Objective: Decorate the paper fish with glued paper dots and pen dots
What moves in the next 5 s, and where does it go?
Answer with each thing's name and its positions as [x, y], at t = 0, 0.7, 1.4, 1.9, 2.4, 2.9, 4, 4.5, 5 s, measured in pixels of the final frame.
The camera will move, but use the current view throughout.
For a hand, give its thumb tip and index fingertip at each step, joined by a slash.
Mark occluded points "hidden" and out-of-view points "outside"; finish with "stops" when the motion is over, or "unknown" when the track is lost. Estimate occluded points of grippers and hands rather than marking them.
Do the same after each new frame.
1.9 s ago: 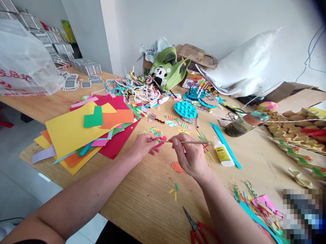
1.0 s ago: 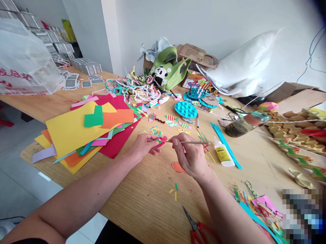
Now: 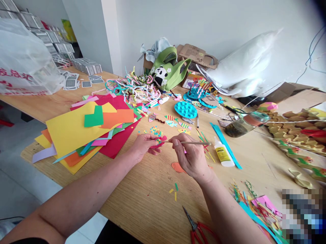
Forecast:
thin wooden stick: [186, 142] [187, 143] [188, 143] [191, 142] [190, 144] [192, 143] [210, 140] [215, 128] [188, 133]
left hand: [161, 142]/[161, 142] [161, 142]/[161, 142] [161, 142]/[161, 143] [160, 141]/[161, 142] [160, 141]/[161, 142] [159, 141]/[161, 141] [159, 144]/[162, 137] [158, 139]/[157, 132] [161, 140]/[159, 131]
right hand: [174, 141]/[171, 146] [175, 142]/[170, 145] [175, 142]/[170, 147] [177, 141]/[172, 145] [176, 142]/[172, 145] [178, 141]/[174, 145] [190, 137]/[182, 141] [216, 117]/[208, 128] [189, 123]/[183, 133]

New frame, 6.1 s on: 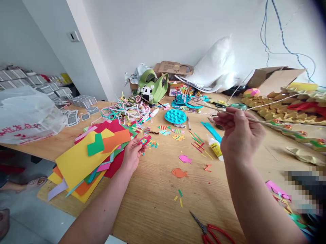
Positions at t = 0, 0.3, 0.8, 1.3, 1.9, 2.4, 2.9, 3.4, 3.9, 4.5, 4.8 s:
red paper fish with colored dots: [144, 142] [149, 144] [157, 152] [168, 148] [168, 141] stops
thin wooden stick: [237, 116] [269, 115] [308, 108] outside outside outside outside outside [325, 123] [155, 177] [153, 175]
left hand: [145, 144]/[141, 141] [149, 148]/[146, 142] [159, 155]/[156, 148] [170, 151]/[167, 146] [166, 137]/[165, 133] [166, 138]/[164, 135] [165, 148]/[167, 144] [168, 147]/[169, 144] [160, 145]/[161, 139] [142, 143]/[142, 136] [143, 144]/[144, 138]
right hand: [238, 111]/[228, 110] [265, 107]/[249, 106] [316, 104]/[298, 103] outside outside outside outside/[303, 101] [308, 101]/[274, 105] [282, 110]/[260, 108] [155, 180]/[156, 181] [151, 177]/[153, 176]

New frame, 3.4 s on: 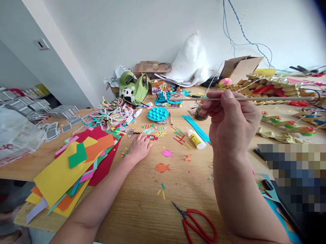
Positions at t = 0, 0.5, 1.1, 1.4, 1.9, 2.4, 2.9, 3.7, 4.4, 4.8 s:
thin wooden stick: [237, 99] [225, 108] [133, 176] [133, 175] [131, 170] stops
left hand: [151, 145]/[152, 142] [140, 145]/[141, 139] [122, 146]/[122, 139] [123, 147]/[124, 140] [130, 149]/[131, 143] [151, 174]/[162, 172] [154, 178]/[162, 174] [129, 164]/[138, 159] unknown
right hand: [228, 90]/[210, 96] [209, 100]/[196, 100] [138, 179]/[140, 180] [134, 177]/[138, 175] [163, 165]/[160, 163] [175, 171]/[166, 169] [170, 180]/[159, 179] [181, 169]/[169, 165] [184, 166]/[174, 161] [182, 169]/[170, 164]

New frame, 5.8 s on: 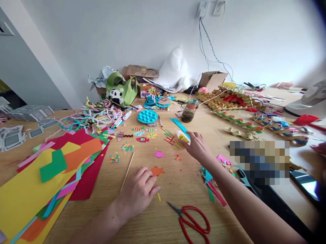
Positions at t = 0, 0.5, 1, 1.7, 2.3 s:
white glue bottle with yellow label: [184, 138] [188, 130] [183, 147] [179, 149] [182, 146]
left hand: [157, 186]/[158, 181] [156, 187]/[156, 182] [160, 191]/[157, 178] [158, 189]/[158, 175] [160, 189]/[159, 174]
right hand: [181, 140]/[185, 133] [185, 132]/[189, 129] [186, 147]/[183, 142] [183, 148]/[182, 148] [185, 148]/[185, 148]

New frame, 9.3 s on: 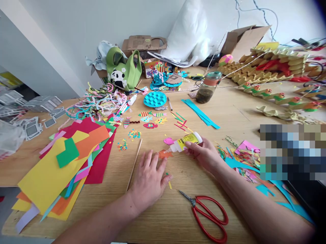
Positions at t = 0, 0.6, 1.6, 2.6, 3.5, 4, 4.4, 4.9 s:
white glue bottle with yellow label: [186, 142] [185, 144] [184, 146] [178, 153] [177, 159] [176, 167] [176, 168] [177, 153]
right hand: [185, 143]/[186, 141] [181, 151]/[185, 141] [179, 151]/[183, 143] [175, 157]/[175, 147] [176, 164]/[172, 152] [176, 173]/[168, 162] [176, 174]/[167, 162] [174, 159]/[175, 148]

